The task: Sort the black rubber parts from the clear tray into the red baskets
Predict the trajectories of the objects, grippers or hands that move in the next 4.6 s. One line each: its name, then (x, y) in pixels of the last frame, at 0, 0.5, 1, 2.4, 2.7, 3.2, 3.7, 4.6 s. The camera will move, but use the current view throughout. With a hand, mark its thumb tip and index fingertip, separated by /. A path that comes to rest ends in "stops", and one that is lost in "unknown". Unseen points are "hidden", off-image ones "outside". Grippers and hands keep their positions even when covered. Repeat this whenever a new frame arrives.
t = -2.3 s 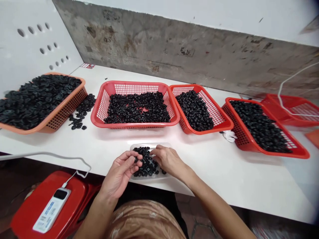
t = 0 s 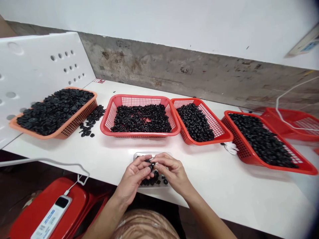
left hand: (152, 167)/(152, 157) (154, 165)/(151, 155) (154, 164)/(155, 161) (153, 162)/(152, 160) (153, 163)/(156, 163) (154, 165)/(158, 163) (157, 167)/(161, 166) (138, 165)/(139, 160)
right hand: (156, 165)/(150, 162) (158, 168)/(151, 160) (156, 169)/(149, 162) (153, 166)/(152, 158) (154, 167)/(152, 159) (152, 168)/(150, 159) (153, 172)/(151, 166) (151, 162)/(146, 162)

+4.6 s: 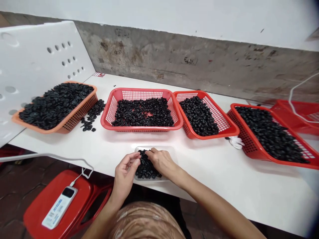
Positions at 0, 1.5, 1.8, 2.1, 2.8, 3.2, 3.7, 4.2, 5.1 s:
round black rubber part: hidden hidden hidden hidden (154, 161) (156, 159) (157, 161) (155, 163) (148, 155)
left hand: (139, 159)/(140, 155) (146, 155)/(147, 158) (144, 157)/(148, 156) (149, 162)/(150, 159) (156, 159)/(159, 160) (157, 158)/(159, 162) (159, 159)/(161, 161) (155, 165)/(154, 148) (150, 154)/(149, 152)
right hand: (152, 156)/(148, 156) (168, 151)/(165, 153) (164, 156)/(160, 158) (161, 157)/(158, 158) (163, 161)/(157, 161) (168, 163)/(159, 159) (164, 161)/(157, 159) (165, 161)/(156, 160) (159, 156)/(155, 154)

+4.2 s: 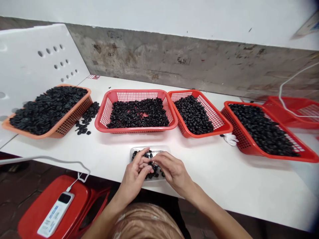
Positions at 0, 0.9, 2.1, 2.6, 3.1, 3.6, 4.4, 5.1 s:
round black rubber part: (150, 164) (142, 156) (150, 164) (150, 161) (152, 159) (154, 162) (153, 163) (156, 164)
left hand: (150, 165)/(149, 148) (144, 155)/(143, 153) (150, 163)/(152, 160) (150, 161)/(149, 152) (152, 159)/(152, 152) (155, 162)/(158, 161) (153, 162)/(155, 159) (157, 164)/(160, 159)
right hand: (159, 162)/(150, 161) (154, 157)/(150, 155) (156, 160)/(150, 159) (156, 160)/(149, 159) (155, 163)/(151, 154) (157, 164)/(150, 160) (150, 164)/(150, 156) (153, 168)/(155, 163)

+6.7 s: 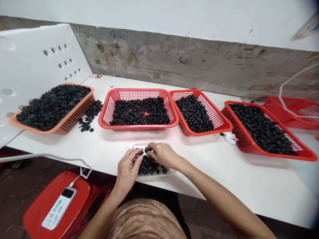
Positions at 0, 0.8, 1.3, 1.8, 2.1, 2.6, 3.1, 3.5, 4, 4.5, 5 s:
round black rubber part: (141, 153) (147, 155) (146, 155) (152, 157) (151, 156) (150, 158) (149, 156) (147, 156) (139, 155) (142, 157) (148, 158)
left hand: (141, 155)/(145, 149) (148, 155)/(151, 152) (147, 156)/(151, 153) (152, 158)/(155, 157) (152, 155)/(153, 155) (153, 158)/(153, 152) (150, 157)/(147, 153) (149, 158)/(149, 151) (140, 155)/(138, 152) (142, 156)/(142, 154) (147, 157)/(148, 156)

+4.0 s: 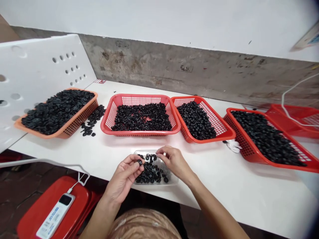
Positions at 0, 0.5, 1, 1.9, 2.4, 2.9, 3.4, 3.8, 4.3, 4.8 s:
round black rubber part: (140, 162) (143, 164) (149, 166) (153, 166) (153, 165) (158, 165) (156, 166) (156, 166) (156, 168) (154, 167)
small black rubber clip: hidden hidden (153, 157) (156, 163) (155, 164) (159, 165) hidden hidden hidden hidden
left hand: (141, 163)/(139, 159) (144, 164)/(143, 162) (149, 165)/(149, 163) (154, 166)/(154, 158) (154, 163)/(152, 155) (159, 163)/(162, 162) (157, 165)/(160, 167) (156, 168)/(159, 168) (158, 168)/(161, 167) (155, 166)/(160, 170)
right hand: (157, 155)/(155, 156) (155, 161)/(152, 165) (154, 159)/(150, 151) (160, 164)/(155, 163) (155, 168)/(153, 161) (157, 167)/(156, 158) (159, 169)/(152, 162) (159, 167)/(152, 165) (160, 170)/(153, 165) (152, 170)/(150, 161)

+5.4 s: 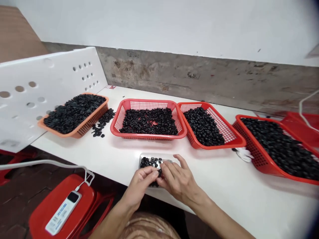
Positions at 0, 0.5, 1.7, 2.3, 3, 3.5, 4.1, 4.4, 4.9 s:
left hand: (160, 171)/(165, 176) (164, 174)/(168, 175) (131, 159)/(134, 160) (133, 159)/(135, 160) stops
right hand: (159, 175)/(159, 168) (160, 177)/(160, 172) (207, 170)/(207, 169) (205, 169)/(203, 168) (204, 169)/(202, 169) (204, 169)/(201, 168) (199, 168)/(198, 167) (199, 167)/(198, 167) (195, 168)/(194, 165)

